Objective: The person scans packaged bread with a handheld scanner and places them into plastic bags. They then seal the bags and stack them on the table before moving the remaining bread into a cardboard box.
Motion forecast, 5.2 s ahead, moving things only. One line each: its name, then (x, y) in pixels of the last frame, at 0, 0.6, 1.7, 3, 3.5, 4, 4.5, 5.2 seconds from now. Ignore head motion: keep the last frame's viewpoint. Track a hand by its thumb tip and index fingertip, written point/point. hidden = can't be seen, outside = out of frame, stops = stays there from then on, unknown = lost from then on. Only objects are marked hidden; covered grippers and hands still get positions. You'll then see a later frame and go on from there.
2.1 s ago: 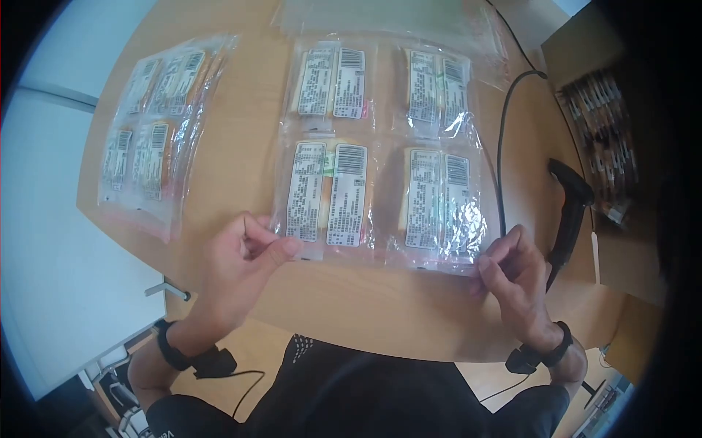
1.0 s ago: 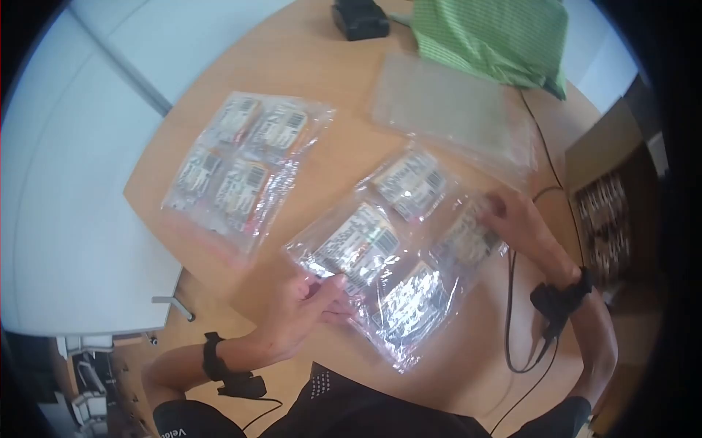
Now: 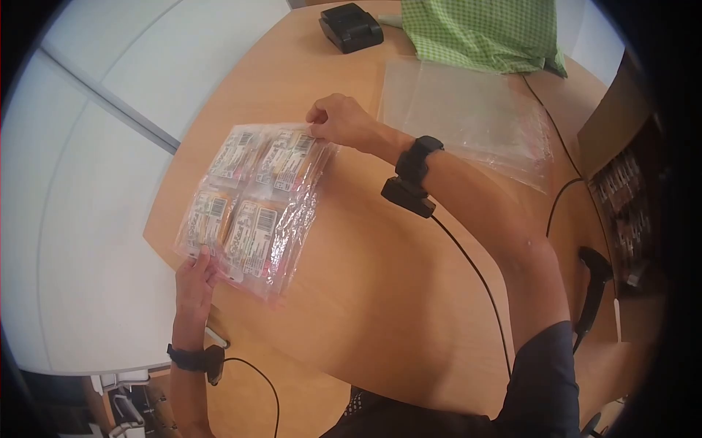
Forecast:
clear plastic bag with red strip: (466, 115) (458, 115) (474, 252) (482, 266) (482, 266) (482, 266) (474, 265) (478, 271)
black handheld barcode scanner: (595, 283) (595, 283) (595, 283) (596, 272) (597, 266) (602, 281) stops
packaged bread with barcode label: hidden hidden hidden (538, 215) (537, 212) (516, 238) (560, 365) (475, 310)
left hand: (203, 246)/(207, 252) (177, 252)/(169, 232) (476, 332)/(507, 294) (551, 219)/(547, 202) (551, 216)/(545, 201) (532, 236)/(526, 229) (471, 333)/(473, 312) (480, 319)/(483, 315)
right hand: (313, 133)/(313, 124) (499, 153)/(503, 147) (643, 184)/(645, 180) (586, 290)/(615, 235) (586, 279)/(608, 237) (586, 310)/(627, 265) (556, 375)/(570, 363) (475, 373)/(472, 347)

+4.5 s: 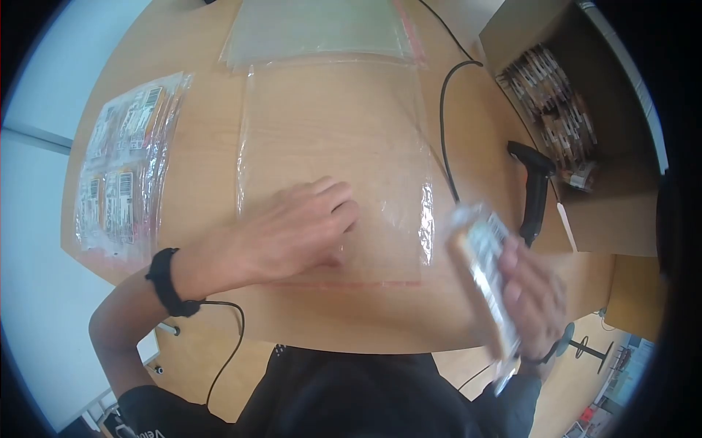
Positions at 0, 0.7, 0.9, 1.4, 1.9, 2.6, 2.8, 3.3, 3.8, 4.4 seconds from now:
clear plastic bag with red strip: (335, 170) (329, 172) (327, 165) (327, 163) (329, 161) (352, 177) stops
black handheld barcode scanner: (535, 181) (535, 181) (535, 181) (535, 181) (535, 181) (535, 181) (535, 181) (535, 181) (543, 173) (512, 170)
packaged bread with barcode label: (486, 287) (338, 222) (326, 199) (288, 127) (286, 113) stops
packaged bread with barcode label: hidden hidden hidden hidden hidden (552, 74) (556, 79) (434, 127) (414, 116) (415, 126)
left hand: (350, 254)/(345, 227) (336, 232)/(336, 225) (339, 315)/(334, 293) (362, 343)/(360, 291) (365, 343)/(367, 289) (380, 370)/(414, 320) (461, 290)/(445, 246) (451, 127)/(453, 113) (422, 117)/(423, 94) (427, 127)/(427, 108)
right hand: (488, 300)/(503, 283) (371, 305)/(352, 272) (358, 290)/(342, 242) (318, 233)/(298, 186) (321, 286)/(279, 258) (555, 76)/(562, 79) (561, 82)/(565, 82) (513, 211)/(534, 209) (531, 186)/(550, 137) (498, 198)/(532, 124)

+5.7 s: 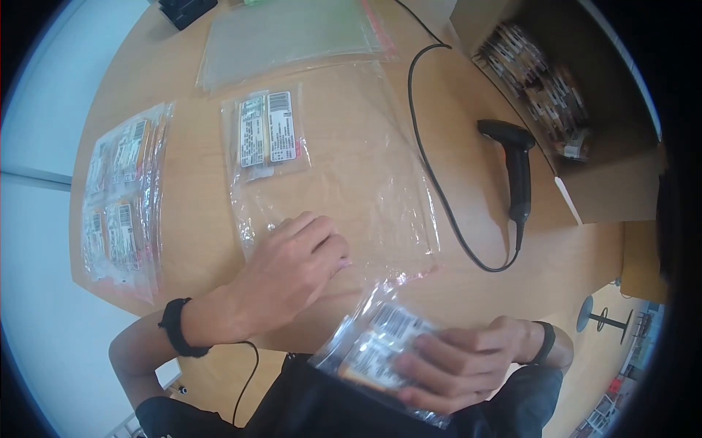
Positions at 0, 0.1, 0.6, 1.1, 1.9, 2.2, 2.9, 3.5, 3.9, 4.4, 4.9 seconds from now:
black handheld barcode scanner: (516, 159) (516, 159) (516, 159) (516, 159) (516, 159) (516, 154) (518, 143) (433, 193) (514, 152) (519, 168) (519, 168)
packaged bread with barcode label: (384, 353) (369, 353) (383, 191) (360, 113) (350, 96) stops
packaged bread with barcode label: hidden hidden hidden hidden (566, 87) (544, 106) (392, 87) (403, 98) (367, 70) (404, 160) (363, 330)
left hand: (336, 269)/(336, 261) (333, 269)/(336, 257) (343, 340)/(337, 302) (335, 343)/(337, 301) (414, 323)/(419, 285) (459, 129)/(473, 145) (372, 54)/(391, 62) (395, 70)/(413, 83) (331, 30)/(353, 42) (382, 143)/(382, 134) (307, 286)/(318, 257)
right hand: (424, 374)/(406, 375) (408, 375)/(384, 378) (372, 300)/(371, 263) (350, 237)/(351, 187) (572, 101)/(579, 85) (540, 184)/(546, 151) (510, 166)/(520, 121) (439, 229)/(446, 129) (507, 175)/(521, 121) (456, 224)/(471, 168) (402, 347)/(380, 334)

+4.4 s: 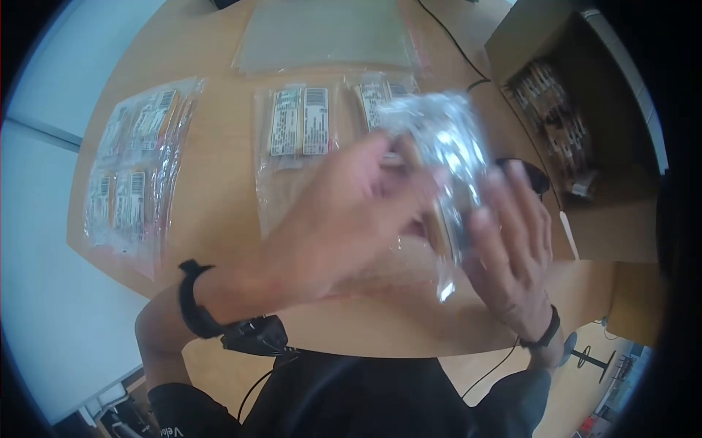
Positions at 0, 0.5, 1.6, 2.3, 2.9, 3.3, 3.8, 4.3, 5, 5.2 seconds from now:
clear plastic bag with red strip: (351, 181) (351, 174) (361, 175) (373, 174) stops
black handheld barcode scanner: (530, 181) (530, 181) (530, 181) (530, 181) (538, 187) (507, 189) (532, 197) (536, 202) stops
packaged bread with barcode label: (444, 175) (375, 331) (311, 208) (330, 228) stops
packaged bread with barcode label: hidden hidden hidden (493, 184) (424, 140) (427, 148) (407, 120) (498, 217) (409, 266) (415, 246)
left hand: (437, 157)/(425, 148) (321, 282)/(339, 254) (313, 286)/(335, 239) (490, 176)/(490, 174) (433, 125)/(433, 117) (437, 140)/(435, 131) (410, 99)/(416, 102) (467, 280)/(482, 217) (363, 275)/(376, 258) (367, 276)/(374, 261)
right hand: (473, 241)/(499, 192) (407, 351)/(389, 337) (575, 126)/(589, 108) (495, 256)/(504, 231) (527, 207)/(550, 156) (498, 222)/(528, 149) (525, 204)/(541, 173) (498, 250)/(526, 203) (419, 315)/(403, 305) (417, 309)/(410, 295)

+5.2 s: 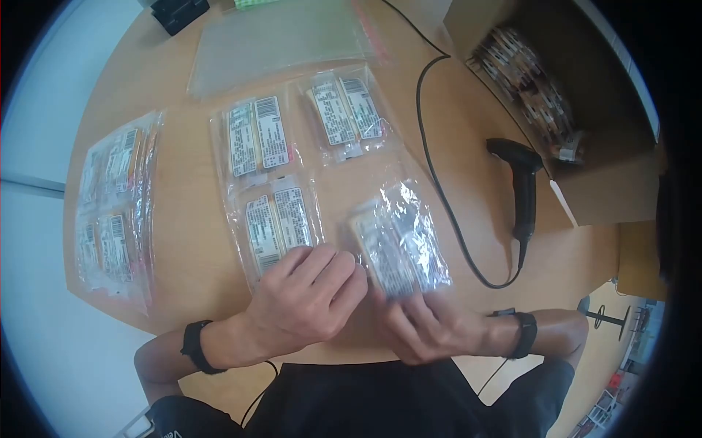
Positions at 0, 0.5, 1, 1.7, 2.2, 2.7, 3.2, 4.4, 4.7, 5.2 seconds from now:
clear plastic bag with red strip: (327, 177) (319, 180) (315, 187) (294, 173) (292, 176) (265, 212) (101, 221) (112, 201) stops
clear plastic bag with red strip: (285, 42) (285, 42) (285, 42) (285, 42) (285, 42) (285, 42) hidden (284, 41) (317, 74) (318, 182)
packaged bread with barcode label: (256, 136) (256, 136) (256, 136) (250, 128) (253, 123) (253, 135) (87, 140) (89, 173) stops
packaged bread with barcode label: (346, 109) (346, 109) (346, 109) (342, 109) (350, 111) (349, 145) (154, 110) (123, 162) stops
packaged bread with barcode label: (279, 227) (278, 222) (284, 230) (260, 224) (251, 220) (219, 234) (61, 251) (85, 241) stops
packaged bread with barcode label: (393, 246) (381, 212) (381, 212) (362, 206) (358, 213) (316, 265) (128, 252) (112, 239) stops
left hand: (344, 286)/(347, 271) (337, 312)/(342, 268) (323, 328)/(323, 275) (230, 272)/(226, 280) (223, 275)/(240, 262) (224, 273)/(253, 274) (81, 284)/(94, 279) (93, 244)/(96, 228) (213, 38)/(219, 30) (333, 255)/(354, 192)
right hand: (404, 311)/(394, 298) (426, 302)/(411, 283) (437, 266)/(428, 258) (418, 247)/(428, 256) (403, 261)/(405, 257) (359, 107)/(354, 88) (150, 46)/(164, 47) (349, 43)/(346, 39) (266, 139)/(227, 98) (576, 152)/(576, 128)

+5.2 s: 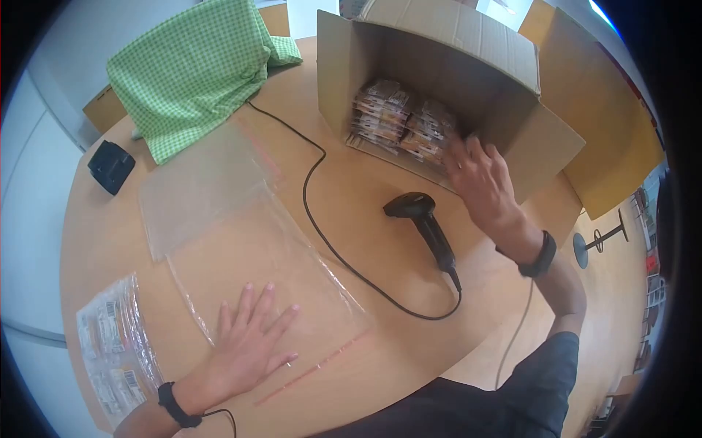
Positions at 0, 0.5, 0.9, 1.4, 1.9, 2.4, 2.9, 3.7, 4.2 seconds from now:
black handheld barcode scanner: (423, 221) (423, 221) (423, 221) (423, 221) (374, 259) (406, 224) (412, 242) stops
packaged bread with barcode label: hidden (424, 184) (342, 225) (280, 253) (295, 257) (248, 276) (307, 315) (294, 354) (255, 323)
left hand: (294, 356)/(290, 307) (331, 285)/(304, 224) (325, 249)/(329, 218) (267, 225)/(275, 213) (305, 237)/(307, 227) (236, 254)/(252, 251) (282, 298)/(298, 295) (283, 349)/(284, 344) (349, 421)/(323, 388)
right hand: (461, 174)/(451, 155) (479, 166)/(477, 165) (398, 237)/(390, 240) (426, 243)/(440, 200) (390, 289)/(377, 217) (410, 245)/(410, 196) (374, 326)/(346, 288) (329, 371)/(300, 360) (320, 371)/(284, 350)

